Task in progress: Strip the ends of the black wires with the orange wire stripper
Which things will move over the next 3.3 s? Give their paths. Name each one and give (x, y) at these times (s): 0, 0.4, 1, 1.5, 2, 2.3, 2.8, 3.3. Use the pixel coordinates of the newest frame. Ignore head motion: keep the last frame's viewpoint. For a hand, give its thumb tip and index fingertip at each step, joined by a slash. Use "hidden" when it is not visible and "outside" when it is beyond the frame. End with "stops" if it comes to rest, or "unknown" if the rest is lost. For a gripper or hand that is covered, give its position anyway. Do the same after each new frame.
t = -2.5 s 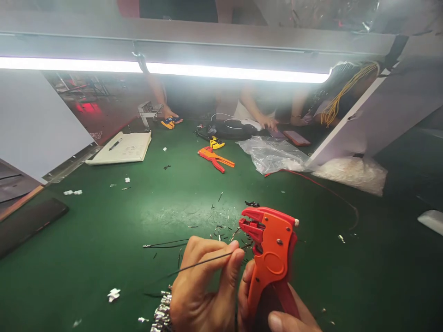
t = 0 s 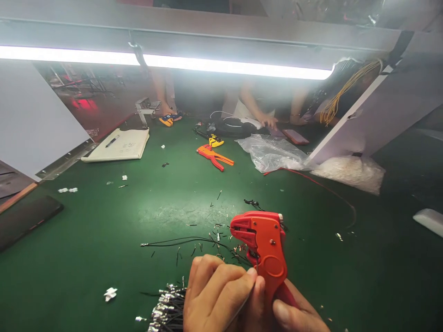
orange wire stripper: (269, 258) (270, 254) (267, 263) (265, 270) stops
black wire with metal terminal: (235, 315) (215, 307) (174, 234) (164, 239) (155, 229) (148, 225) (171, 224) (153, 213)
left hand: (246, 273)/(258, 283) (245, 271)/(256, 280) (209, 228)/(209, 251) (217, 226)/(212, 262) (218, 230)/(207, 269) (214, 231)/(203, 269) (219, 225)/(215, 256) (218, 223)/(207, 255)
right hand: (279, 314)/(259, 313) (273, 298)/(260, 307) unknown

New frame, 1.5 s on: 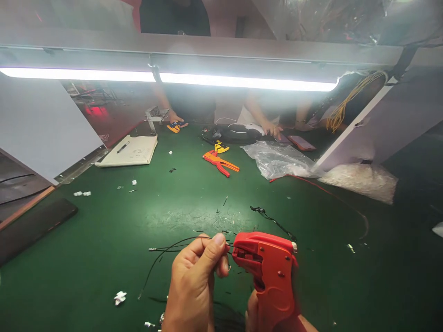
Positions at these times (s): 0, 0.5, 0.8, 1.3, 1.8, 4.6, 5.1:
black wire with metal terminal: (176, 243) (168, 234) (161, 230) (182, 229) (166, 218) (197, 223) (195, 221)
left hand: (227, 232)/(222, 269) (228, 236)/(217, 276) (224, 238)/(213, 275) (228, 232)/(224, 263) (227, 229)/(216, 262) (225, 224)/(225, 253) (226, 224)/(228, 249)
right hand: (265, 272)/(242, 284) (237, 265)/(226, 267) (253, 284)/(238, 277) unknown

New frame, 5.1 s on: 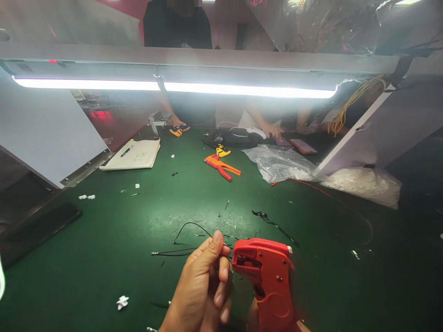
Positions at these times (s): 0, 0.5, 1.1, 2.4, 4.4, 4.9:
orange wire stripper: (273, 283) (276, 280) (299, 262) (294, 278) hidden hidden
black wire with metal terminal: (197, 225) (197, 226) (208, 249) (200, 234) (194, 236) (199, 231)
left hand: (228, 229)/(230, 254) (221, 226)/(231, 250) (251, 257)/(250, 275) (212, 232)/(214, 246) (233, 248)/(226, 276) (221, 236)/(217, 261)
right hand: (246, 270)/(232, 264) (266, 299)/(247, 308) (304, 316)/(262, 266) (307, 292)/(252, 283) unknown

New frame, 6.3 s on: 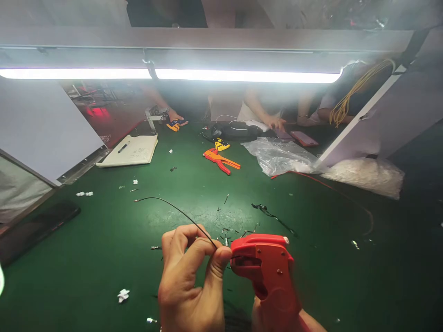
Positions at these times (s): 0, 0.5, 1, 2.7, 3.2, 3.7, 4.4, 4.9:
orange wire stripper: (273, 279) (278, 279) (283, 256) hidden hidden (311, 253) (298, 266) (300, 270)
black wire with metal terminal: (183, 213) (180, 224) (190, 229) (221, 289) (227, 298) (233, 305) (211, 232) (184, 238)
left hand: (218, 247)/(224, 263) (225, 249)/(229, 269) (235, 251)/(240, 259) (234, 270)/(234, 261) unknown
right hand: (245, 271)/(230, 266) (277, 292)/(248, 271) (302, 313)/(244, 277) unknown

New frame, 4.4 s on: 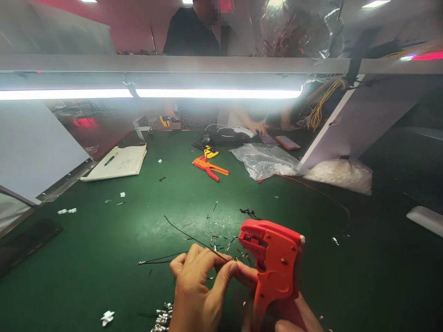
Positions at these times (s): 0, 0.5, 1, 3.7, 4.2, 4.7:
orange wire stripper: (278, 267) (277, 272) (269, 268) (262, 280) (276, 252) (271, 256)
black wire with metal terminal: (197, 242) (166, 251) (168, 290) hidden (183, 251) (191, 240)
left hand: (234, 259)/(233, 272) (197, 248)/(195, 249) (205, 271)/(207, 258) unknown
right hand: (274, 328)/(236, 271) (295, 328)/(236, 276) (266, 260)/(241, 258) (261, 281)/(237, 274) (285, 298)/(249, 261) (280, 300)/(250, 283)

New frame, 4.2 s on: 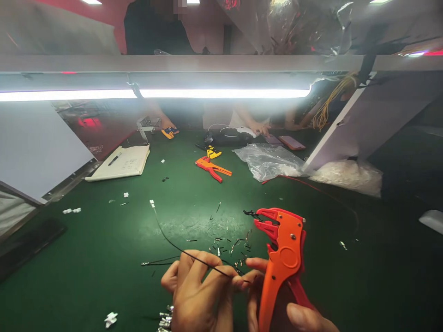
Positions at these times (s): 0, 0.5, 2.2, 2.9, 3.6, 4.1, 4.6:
orange wire stripper: (284, 258) (279, 262) hidden (259, 248) (263, 249) stops
black wire with metal terminal: (187, 254) (195, 242) (177, 245) (167, 311) (190, 325) outside outside
left hand: (225, 264)/(234, 280) (226, 263)/(240, 277) (213, 254)/(219, 265) (226, 259)/(236, 264) (246, 275)/(253, 284) (244, 281)/(257, 303) (245, 281)/(259, 303)
right hand: (293, 306)/(254, 266) (289, 308)/(256, 289) unknown

